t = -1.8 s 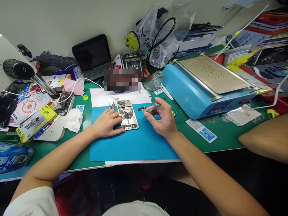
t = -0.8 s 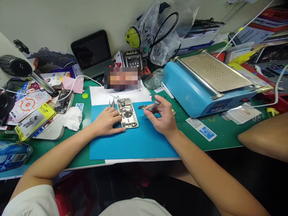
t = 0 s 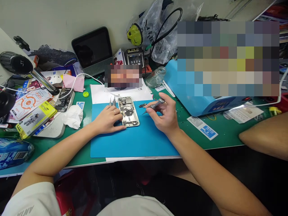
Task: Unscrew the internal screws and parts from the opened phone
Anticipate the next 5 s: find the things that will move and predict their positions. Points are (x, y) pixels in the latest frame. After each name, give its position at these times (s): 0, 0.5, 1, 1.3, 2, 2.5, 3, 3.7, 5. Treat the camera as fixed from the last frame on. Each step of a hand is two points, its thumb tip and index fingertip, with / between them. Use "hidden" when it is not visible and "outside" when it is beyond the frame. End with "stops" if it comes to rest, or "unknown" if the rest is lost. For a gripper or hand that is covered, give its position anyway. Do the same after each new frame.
silver precision screwdriver: (155, 105) (158, 104) (158, 104) (157, 103) (156, 105) (155, 105) (153, 107) (152, 107) (125, 119)
left hand: (127, 128)/(119, 122) (127, 128)/(119, 122) (127, 129)/(119, 122) (126, 128)/(119, 122) (120, 119)/(120, 118) (115, 113)/(122, 107) (119, 113)/(120, 102) (118, 114)/(120, 100) (110, 103)/(111, 99)
right hand: (147, 110)/(156, 95) (150, 108)/(163, 92) (151, 106)/(161, 92) (150, 106)/(159, 92) (148, 107)/(148, 104) (148, 107)/(147, 105) (145, 109)/(145, 107) (145, 109)/(144, 107) (127, 116)/(118, 115)

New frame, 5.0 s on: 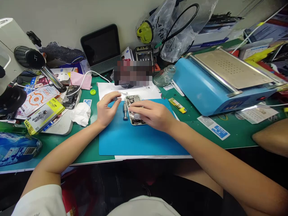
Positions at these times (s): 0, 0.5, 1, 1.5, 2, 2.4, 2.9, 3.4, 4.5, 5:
silver precision screwdriver: (136, 116) (124, 114) hidden hidden hidden hidden hidden hidden (125, 113) (125, 113)
dark gray precision screwdriver: (125, 111) (122, 114) (119, 117) (171, 106) (169, 111) (165, 119) (168, 118) (172, 113) (173, 107) (171, 108)
left hand: (120, 99)/(121, 95) (117, 100)/(120, 96) (119, 102)/(123, 99) (128, 112)/(130, 111) (138, 123)/(127, 109) (137, 124)/(127, 111) (137, 124)/(127, 112) (137, 126)/(127, 112) stops
right hand: (138, 112)/(128, 112) (122, 114)/(121, 112) (121, 120)/(120, 121) (185, 101)/(177, 102) (178, 108)/(162, 111) (174, 112)/(160, 116) (177, 110)/(162, 115) (184, 108)/(165, 113) (185, 105)/(172, 100) (169, 108)/(169, 98)

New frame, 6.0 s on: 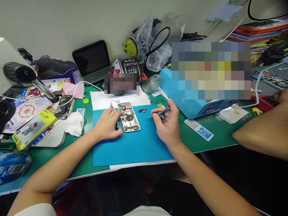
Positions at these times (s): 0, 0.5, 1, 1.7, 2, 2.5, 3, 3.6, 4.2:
dark gray precision screwdriver: (161, 113) (161, 114) (159, 115) (155, 118) (153, 121) (150, 126) (156, 116) (143, 103) (135, 114)
left hand: (119, 127)/(123, 117) (122, 125)/(123, 116) (121, 124)/(122, 116) (118, 123)/(122, 116) (119, 123)/(121, 116) (119, 123)/(121, 116) (121, 125)/(120, 121) (126, 125)/(120, 121) (127, 125)/(122, 120)
right hand: (154, 115)/(167, 99) (152, 118)/(166, 101) (151, 119)/(162, 103) (147, 122)/(153, 110) (147, 123)/(150, 112) (145, 126)/(141, 124) (150, 118)/(151, 110) (137, 114)/(143, 95) (133, 120)/(136, 107)

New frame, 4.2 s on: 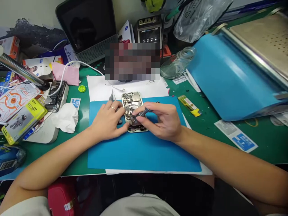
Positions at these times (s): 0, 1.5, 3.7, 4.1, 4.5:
dark gray precision screwdriver: (140, 114) (144, 117) (142, 124) (140, 120) (136, 119)
left hand: (129, 123)/(123, 116) (110, 116)/(113, 116) unknown
right hand: (138, 120)/(144, 106) (136, 123)/(137, 110) (136, 128)/(138, 117) (136, 124)/(137, 116) (135, 123)/(135, 115)

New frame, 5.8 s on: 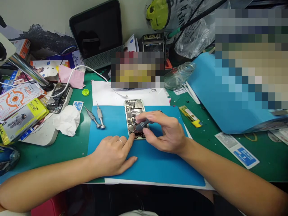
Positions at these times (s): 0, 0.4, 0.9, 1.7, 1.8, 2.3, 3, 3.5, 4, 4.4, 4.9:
dark gray precision screwdriver: (142, 125) (142, 124) (141, 126) (144, 123) (144, 123) (147, 120) (148, 119) (145, 122) (144, 122) (146, 118) (147, 118)
left hand: (138, 158)/(134, 135) (140, 162)/(132, 133) (139, 161)/(131, 134) (140, 160)/(132, 133) (140, 160)/(132, 132) (139, 161)/(132, 133) (135, 147)/(133, 131) (129, 134)/(125, 130) (128, 133)/(123, 133) (121, 126)/(116, 128) (122, 126)/(117, 124)
right hand: (142, 129)/(146, 118) (139, 129)/(145, 116) (138, 132)/(142, 120) (141, 128)/(143, 116) (142, 127)/(144, 114) (143, 126)/(152, 110) (142, 126)/(152, 112) (139, 128)/(149, 119) (137, 128)/(142, 120) (139, 125)/(152, 113) (140, 124)/(152, 111)

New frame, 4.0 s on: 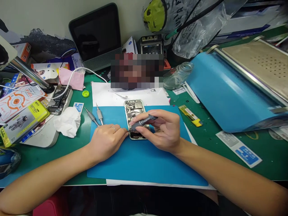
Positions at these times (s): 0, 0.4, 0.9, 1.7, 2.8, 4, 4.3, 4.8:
dark gray precision screwdriver: (144, 121) (146, 118) (147, 118) (147, 117) (146, 114) stops
left hand: (128, 133)/(123, 133) (122, 126)/(116, 129) (122, 127)/(117, 125) (129, 147)/(132, 135) (125, 143)/(131, 131) (128, 145)/(132, 131) (129, 145)/(132, 132) (132, 148)/(133, 133)
right hand: (137, 128)/(142, 120) (140, 125)/(151, 112) (140, 124)/(151, 110) (142, 122)/(150, 108) (140, 121)/(147, 105) stops

